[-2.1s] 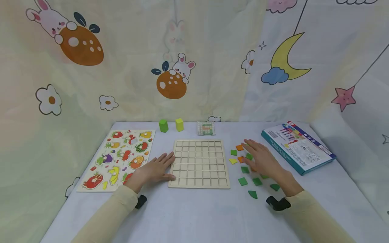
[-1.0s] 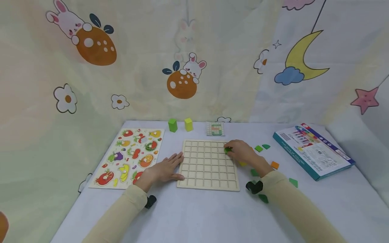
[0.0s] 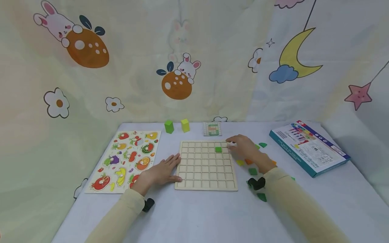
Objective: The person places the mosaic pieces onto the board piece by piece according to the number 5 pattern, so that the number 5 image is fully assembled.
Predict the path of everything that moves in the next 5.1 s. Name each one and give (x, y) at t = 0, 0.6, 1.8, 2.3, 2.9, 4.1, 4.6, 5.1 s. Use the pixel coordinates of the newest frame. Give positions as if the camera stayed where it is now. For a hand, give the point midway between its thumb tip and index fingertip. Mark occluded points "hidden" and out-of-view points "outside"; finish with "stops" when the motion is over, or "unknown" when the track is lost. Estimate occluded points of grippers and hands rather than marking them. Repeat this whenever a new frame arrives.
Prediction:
light green square tile: (257, 147) (255, 147) (211, 149) stops
light green square tile: (257, 158) (257, 158) (257, 158) (257, 157) (256, 157) (203, 148) stops
right hand: (230, 145) (255, 147) (211, 150) (227, 147) (256, 157) (202, 148) (203, 149) (236, 146)

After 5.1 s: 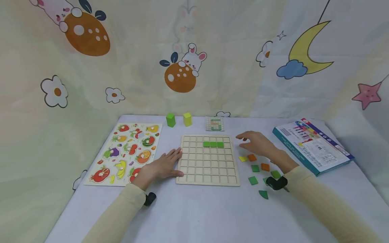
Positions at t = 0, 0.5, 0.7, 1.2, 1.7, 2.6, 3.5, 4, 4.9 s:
dark green square tile: (255, 168) (255, 168) (255, 168) (252, 164) (226, 156) (220, 161) (222, 163) stops
right hand: (240, 143) (256, 168) (255, 169) (252, 164) (225, 156) (220, 163) (222, 165) (242, 154) (264, 141)

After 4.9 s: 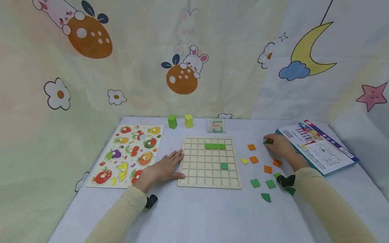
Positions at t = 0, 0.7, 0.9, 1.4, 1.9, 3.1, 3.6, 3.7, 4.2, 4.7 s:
green quarter-circle tile: (267, 142) (208, 142) (201, 145) stops
yellow quarter-circle tile: (245, 161) hidden hidden hidden hidden (243, 162) (235, 159) (230, 158) (223, 158) (222, 159)
right hand: (267, 142) (208, 143) (200, 145) (199, 146) (205, 143) (244, 163) (236, 159) (231, 159) (222, 159) (222, 158)

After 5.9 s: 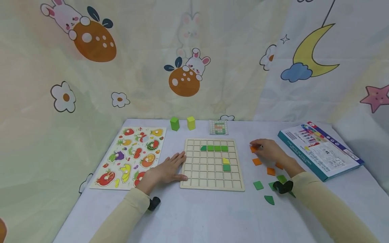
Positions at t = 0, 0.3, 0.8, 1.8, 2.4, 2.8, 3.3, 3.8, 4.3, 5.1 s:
orange square tile: (253, 148) (243, 151) (218, 160) stops
orange square tile: (257, 162) (257, 162) (257, 162) (257, 162) (257, 162) (254, 163) (239, 159) (211, 160) stops
right hand: (254, 148) (243, 150) (217, 161) (248, 154) (258, 160) (253, 161) (237, 159) (210, 160) (212, 159) (277, 160)

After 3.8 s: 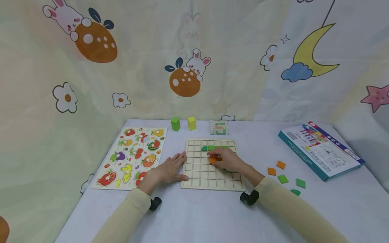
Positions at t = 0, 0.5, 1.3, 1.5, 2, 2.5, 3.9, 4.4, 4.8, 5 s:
orange square tile: (281, 165) (281, 165) (281, 164) (281, 164) (281, 163) (232, 154) (205, 160) stops
right hand: (211, 160) (212, 159) (278, 159) (282, 163) (281, 162) (231, 153) (211, 157) (265, 164) (272, 170) (270, 169)

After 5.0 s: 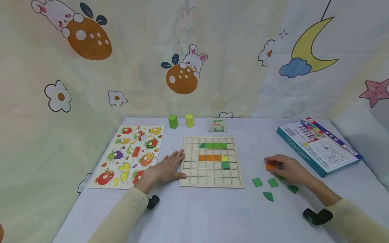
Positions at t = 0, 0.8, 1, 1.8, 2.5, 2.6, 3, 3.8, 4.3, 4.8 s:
orange square tile: (270, 167) (208, 151) (203, 152) stops
dark green square tile: (299, 180) (299, 180) (299, 180) (299, 180) (299, 180) (299, 180) (299, 179) (299, 178) (248, 169) (227, 171)
right hand: (269, 166) (204, 150) (200, 150) (202, 149) (276, 157) (279, 161) (282, 176) (294, 176) (245, 169) (222, 173)

